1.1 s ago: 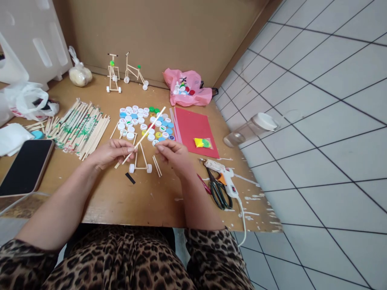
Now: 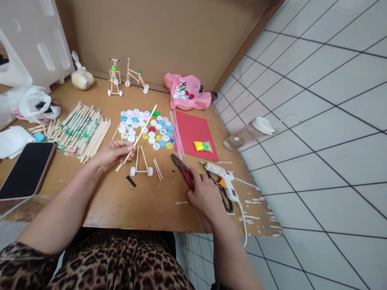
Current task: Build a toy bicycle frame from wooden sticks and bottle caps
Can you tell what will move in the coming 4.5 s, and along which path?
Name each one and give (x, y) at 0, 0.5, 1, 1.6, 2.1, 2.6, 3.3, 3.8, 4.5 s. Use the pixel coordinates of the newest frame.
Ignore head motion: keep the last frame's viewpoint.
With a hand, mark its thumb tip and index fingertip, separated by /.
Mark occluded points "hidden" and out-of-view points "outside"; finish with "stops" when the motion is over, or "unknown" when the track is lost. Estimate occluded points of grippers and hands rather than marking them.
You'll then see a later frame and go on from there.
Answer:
long wooden stick: (140, 135) (141, 134) (141, 135) (139, 132) (139, 129) (145, 135) (147, 139) (150, 144) (153, 145)
red-handled cutting pliers: (186, 173) (188, 172) (206, 167) (220, 169) (194, 171) (162, 167) (155, 165) (155, 166) (158, 165)
left hand: (136, 150)/(133, 150) (138, 150)/(134, 150) (139, 151)/(135, 152) (137, 150)/(132, 150) (137, 148)/(131, 149) (140, 153)/(136, 153) (142, 157)/(138, 156) (141, 160)/(138, 161) (141, 161)/(142, 159)
right hand: (192, 187)/(189, 169) (194, 183)/(190, 169) (204, 188)/(197, 173) (199, 188)/(203, 152) (194, 191)/(179, 170) (172, 187)/(155, 170) (164, 184)/(148, 168) (166, 184)/(148, 174) (169, 185)/(148, 174)

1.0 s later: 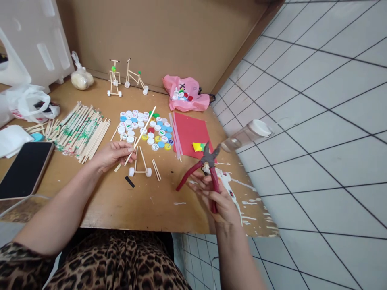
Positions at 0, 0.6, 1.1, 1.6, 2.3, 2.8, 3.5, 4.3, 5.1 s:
long wooden stick: (140, 135) (139, 133) (138, 129) (144, 136) (146, 139) (149, 144) (152, 145) (166, 137) (148, 138)
red-handled cutting pliers: (204, 168) (218, 170) (192, 172) (161, 168) (153, 165) (154, 166) (157, 166) (168, 160) (153, 159)
left hand: (138, 151)/(134, 152) (136, 150)/(131, 150) (136, 149)/(130, 149) (139, 153)/(135, 153) (141, 157)/(137, 157) (140, 160)/(137, 161) (140, 161)/(141, 159) (107, 124)/(105, 124) (137, 153)/(136, 154)
right hand: (201, 188)/(195, 174) (197, 189)/(201, 153) (192, 192)/(177, 170) (171, 187)/(154, 171) (163, 184)/(147, 168) (164, 184)/(147, 175) (167, 185)/(146, 175) (175, 179)/(158, 167) (162, 176)/(147, 170)

